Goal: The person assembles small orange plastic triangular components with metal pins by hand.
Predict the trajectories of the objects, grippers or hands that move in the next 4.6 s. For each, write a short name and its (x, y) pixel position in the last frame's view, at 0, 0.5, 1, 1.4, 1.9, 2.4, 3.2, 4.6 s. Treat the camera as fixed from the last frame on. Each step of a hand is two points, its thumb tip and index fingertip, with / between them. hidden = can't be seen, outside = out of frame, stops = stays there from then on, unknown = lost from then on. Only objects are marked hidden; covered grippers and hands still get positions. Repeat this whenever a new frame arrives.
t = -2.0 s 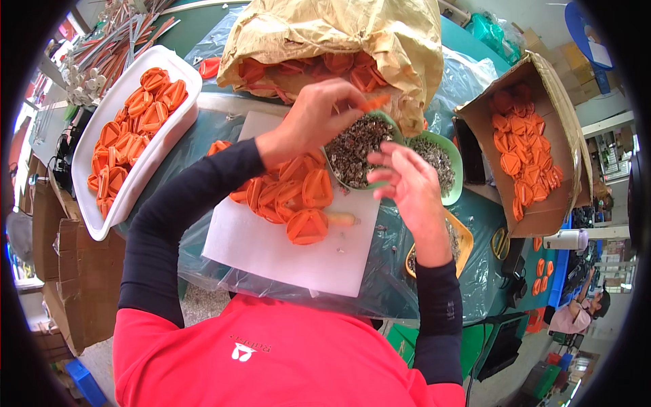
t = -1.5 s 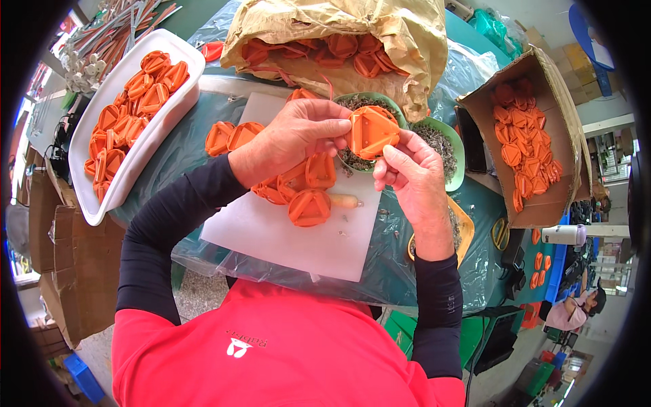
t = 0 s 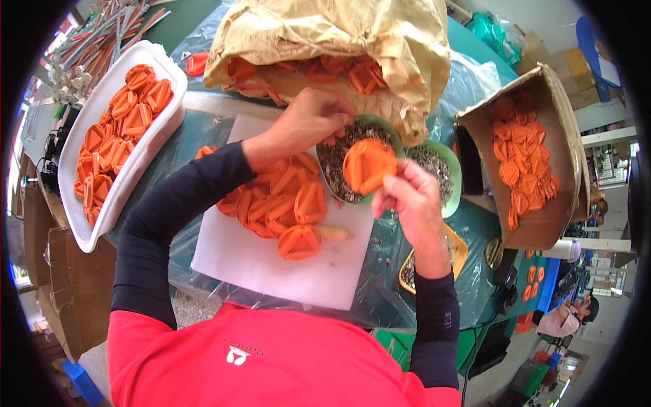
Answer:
orange plastic disc: (369, 166) (318, 240) stops
orange plastic disc: hidden hidden (358, 91) (356, 133) (407, 163) hidden hidden hidden
orange plastic disc: hidden hidden hidden (373, 92) (373, 92) (385, 98) (353, 140) hidden
left hand: (352, 117)/(355, 116) (368, 87)/(367, 75) (355, 79)/(354, 74) (352, 132)/(351, 129) (351, 143)/(351, 141) (379, 84)/(374, 77) (343, 140)/(337, 124) (392, 105)/(399, 88)
right hand: (389, 180)/(377, 172) (341, 228)/(337, 209) (368, 200)/(362, 190) (377, 148)/(372, 137) (430, 167)/(424, 162) (476, 185)/(474, 179) (376, 151)/(369, 134) (492, 176)/(492, 167)

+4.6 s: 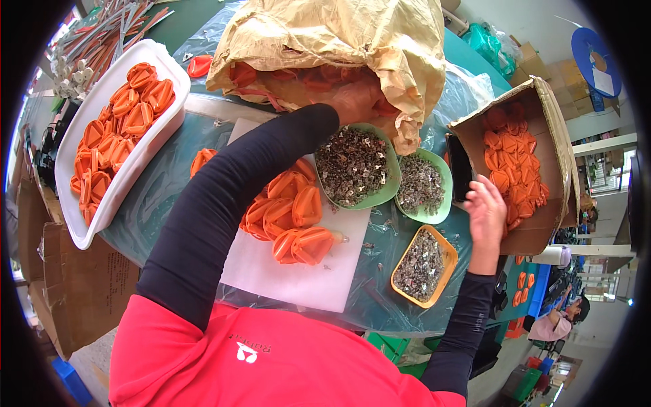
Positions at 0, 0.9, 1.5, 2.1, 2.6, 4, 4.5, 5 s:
orange plastic disc: (384, 107) (342, 170) (344, 173) (402, 175) hidden hidden hidden hidden
orange plastic disc: hidden hidden hidden hidden hidden (339, 171) (339, 169) (356, 172)
left hand: (388, 116)/(395, 99) (318, 159)/(322, 164) (318, 159)/(324, 166) (328, 147)/(327, 154) (331, 91)/(325, 84) (331, 190)/(333, 125) (333, 180)/(336, 161) (336, 169)/(334, 163)
right hand: (483, 185)/(483, 177) (368, 178)/(360, 165) (377, 174)/(363, 171) (434, 177)/(425, 175) (490, 196)/(488, 190) (374, 170)/(362, 162) (368, 171)/(359, 166) (380, 173)/(374, 171)

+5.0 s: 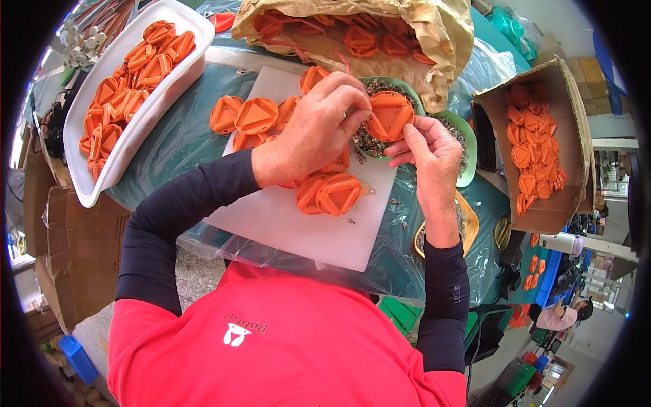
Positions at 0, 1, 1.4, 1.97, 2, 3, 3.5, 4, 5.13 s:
orange plastic disc: (389, 116) (399, 121) (372, 131) (273, 188) stops
orange plastic disc: hidden hidden hidden (364, 60) (365, 64) (372, 103) (354, 103) (281, 145) (281, 145)
orange plastic disc: hidden hidden hidden (350, 49) (350, 51) (332, 75) (322, 66) (335, 79) (470, 121)
left hand: (366, 113)/(365, 107) (344, 66)/(342, 63) (370, 43)/(379, 34) (359, 57)/(352, 53) (359, 59)/(352, 58) (324, 73)/(332, 70) (311, 66)/(320, 61) (324, 83)/(335, 69) (308, 60)/(323, 37)
right hand: (411, 124)/(403, 122) (423, 132)/(413, 125) (400, 138)/(389, 131) (379, 124)/(376, 109) (390, 113)/(388, 99) (402, 106)/(393, 100) (389, 107)/(381, 95) (380, 116)/(364, 110) (490, 133)/(487, 124)

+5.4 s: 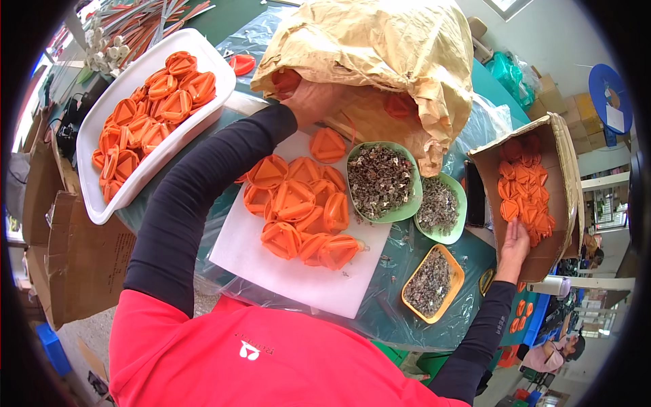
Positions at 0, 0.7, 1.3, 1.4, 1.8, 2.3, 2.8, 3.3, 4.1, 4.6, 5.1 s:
orange plastic disc: hidden (364, 139) (363, 162) (363, 162) (373, 160) (499, 188) hidden hidden hidden hidden hidden
orange plastic disc: hidden hidden hidden hidden hidden hidden hidden (347, 118) (341, 128) (373, 138) hidden
left hand: (344, 93)/(356, 80) (340, 156)/(341, 151) (333, 179)/(344, 178) (335, 179)/(344, 175) (325, 117)/(326, 107) (319, 113)/(319, 109) (339, 81)/(342, 69) (333, 114)/(331, 117) (323, 131)/(329, 129) (306, 135)/(311, 131) (310, 82)/(315, 74)
right hand: (521, 223)/(521, 219) (398, 165)/(387, 157) (393, 170)/(382, 165) (393, 170)/(382, 165) (402, 168)/(392, 163) (514, 205)/(511, 202) (478, 211)/(476, 203) (404, 165)/(400, 153) (361, 137)/(357, 131) (389, 145)/(387, 137) (533, 220)/(534, 217)

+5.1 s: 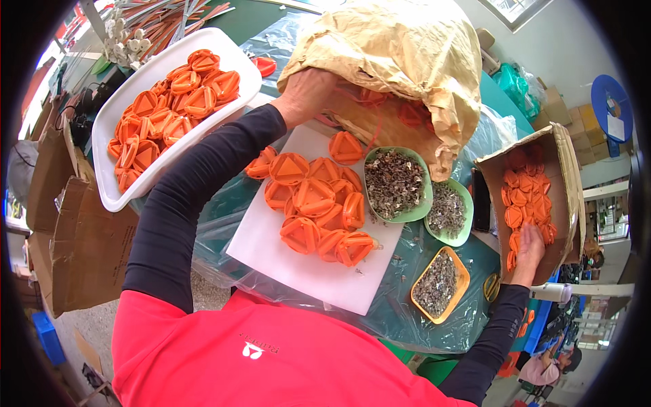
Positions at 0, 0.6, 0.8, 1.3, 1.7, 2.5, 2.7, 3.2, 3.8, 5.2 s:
orange plastic disc: hidden hidden (378, 134) (383, 159) (468, 184) hidden hidden hidden hidden hidden
orange plastic disc: hidden hidden hidden hidden hidden (396, 132) (392, 167) (388, 179) (496, 201) hidden
left hand: (328, 87)/(332, 79) (329, 101)/(331, 91) (361, 156)/(378, 150) (356, 188)/(382, 182) (343, 114)/(353, 104) (376, 128)/(384, 112) (361, 168)/(375, 161) (356, 184)/(367, 172) (355, 104)/(364, 99) (358, 137)/(364, 139)
right hand: (535, 226)/(537, 223) (414, 192)/(410, 184) (408, 160)/(400, 151) (402, 171)/(394, 161) (485, 191)/(478, 187) (432, 182)/(419, 175) (421, 172)/(407, 160) (417, 183)/(410, 170) (510, 208)/(505, 209) (398, 160)/(394, 142)

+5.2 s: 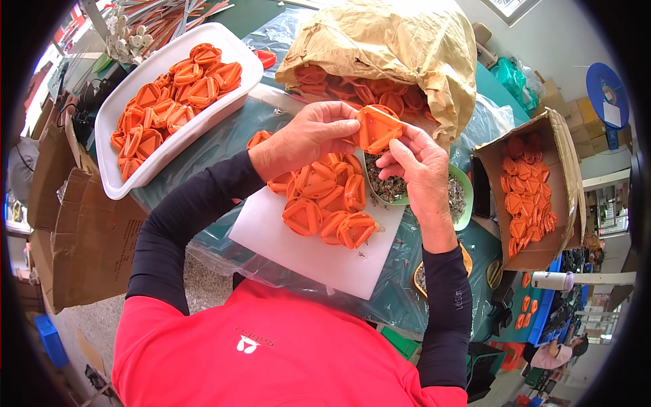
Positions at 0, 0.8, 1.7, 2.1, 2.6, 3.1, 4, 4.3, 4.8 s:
orange plastic disc: (377, 129) (383, 130) (378, 133) (369, 134) (235, 201) stops
orange plastic disc: hidden hidden hidden hidden hidden (365, 123) (368, 135) (448, 169) hidden
left hand: (358, 120)/(363, 122) (361, 124)/(368, 125) (360, 131)/(365, 130) (351, 129)/(357, 130) (354, 107)/(351, 104) (354, 115)/(357, 116) (352, 122)/(359, 126) (349, 125)/(346, 129) (362, 104)/(367, 100)
right hand: (397, 141)/(392, 125) (403, 143)/(397, 126) (398, 150)/(393, 131) (394, 150)/(390, 132) (397, 133)/(396, 125) (390, 130)/(387, 120) (397, 139)/(385, 130) (469, 169)/(464, 164) (500, 186)/(500, 181)

